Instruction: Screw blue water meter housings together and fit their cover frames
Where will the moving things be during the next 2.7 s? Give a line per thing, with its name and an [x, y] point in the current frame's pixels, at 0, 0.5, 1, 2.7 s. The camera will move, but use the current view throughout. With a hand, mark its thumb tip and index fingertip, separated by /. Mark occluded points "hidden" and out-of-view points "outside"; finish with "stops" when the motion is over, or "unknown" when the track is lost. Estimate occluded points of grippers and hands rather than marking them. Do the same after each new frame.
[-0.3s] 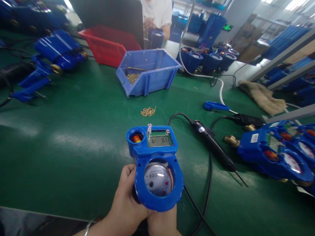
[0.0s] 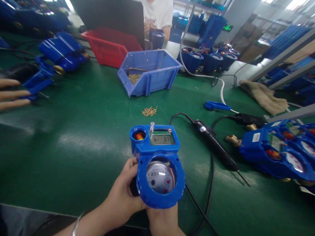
blue water meter: [157, 166] [156, 164] [167, 163] [174, 197]
left hand: [157, 199]/[155, 166] [155, 198]/[154, 168] [158, 180]/[148, 157] [161, 177]/[163, 156]
right hand: [146, 187]/[162, 162] [159, 198]/[165, 163] [168, 159]/[184, 129] [187, 187]/[179, 181]

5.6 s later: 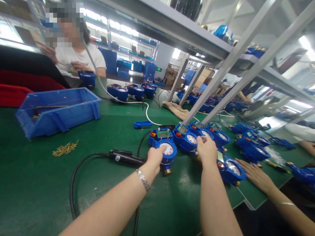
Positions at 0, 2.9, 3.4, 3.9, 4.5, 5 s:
blue water meter: [229, 170] [229, 170] [208, 167] [161, 181] outside outside
right hand: [194, 138]/[196, 137] [237, 155]/[240, 152] [220, 165]/[217, 165] [168, 178]/[171, 168] [12, 228]/[61, 187] [133, 120]/[136, 117]

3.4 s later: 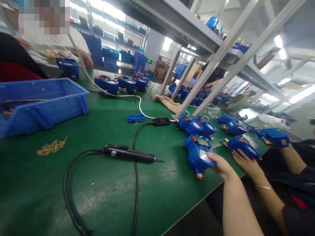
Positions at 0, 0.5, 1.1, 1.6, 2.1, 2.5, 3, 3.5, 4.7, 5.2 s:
blue water meter: [199, 153] [156, 170] outside outside outside stops
blue cover frame: [137, 119] [137, 119] [137, 119] [134, 116] [117, 137] [64, 223] outside [97, 222] [103, 205] [84, 221]
right hand: [209, 151]/[206, 151] [167, 164]/[168, 156] [8, 227]/[57, 184] [127, 113]/[130, 110] [92, 158]/[101, 149] unknown

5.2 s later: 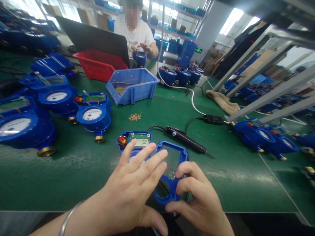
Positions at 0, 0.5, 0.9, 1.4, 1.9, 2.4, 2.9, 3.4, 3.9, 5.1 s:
blue water meter: [134, 151] [134, 151] [134, 151] [137, 162] [134, 160] [136, 161] [138, 160] [138, 161] [136, 157] [132, 166]
blue cover frame: [170, 172] [144, 184] [140, 165] [137, 136] [132, 139] [133, 139] [135, 140] [135, 141] [134, 140] hidden
left hand: [170, 234]/[165, 167] [128, 218]/[145, 183] [115, 159]/[121, 159] [114, 129]/[128, 129] [108, 126]/[128, 129] [123, 141]/[128, 131] [131, 143]/[129, 131] [131, 143]/[129, 132] [129, 147]/[134, 134] [123, 166]/[132, 157]
right hand: [166, 209]/[179, 197] [160, 210]/[173, 180] [146, 180]/[149, 147] [141, 147]/[136, 125] [139, 149]/[129, 129] [139, 150]/[131, 131] [144, 122]/[142, 128] [144, 127]/[140, 134] [144, 122]/[139, 129] [147, 167]/[134, 163]

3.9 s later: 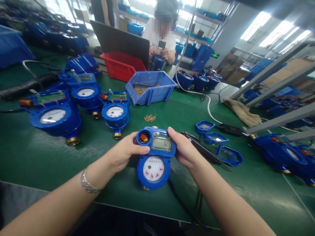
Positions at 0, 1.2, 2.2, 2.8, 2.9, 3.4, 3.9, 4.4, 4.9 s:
blue water meter: [154, 159] [149, 167] [143, 160] [142, 156] stops
left hand: [154, 149]/[154, 135] [143, 167]/[149, 158] [135, 155]/[142, 154] [132, 151]/[140, 150] [132, 151]/[140, 150] [134, 151]/[141, 150] [133, 152]/[139, 153] stops
right hand: [167, 126]/[159, 131] [168, 171]/[156, 166] [150, 134]/[139, 129] [148, 121]/[149, 119] [146, 121]/[148, 119] [158, 142]/[158, 142] [155, 152]/[151, 155] [164, 164]/[164, 167] [160, 170]/[160, 174]

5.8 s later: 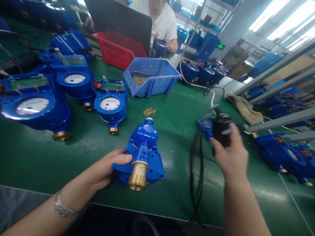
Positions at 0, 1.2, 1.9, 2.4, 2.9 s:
blue water meter: [142, 155] [153, 161] [152, 158] [151, 159] [153, 163]
black electric screwdriver: [222, 132] [210, 121] [257, 162] [238, 161] [216, 165]
left hand: [137, 156]/[145, 154] [148, 157]/[149, 150] [146, 159]/[149, 155] [146, 158]/[151, 153] [148, 160]/[149, 153]
right hand: [212, 137]/[222, 124] [185, 130]/[194, 118] [279, 147]/[299, 111] [215, 163]/[229, 142] [204, 160]/[215, 146]

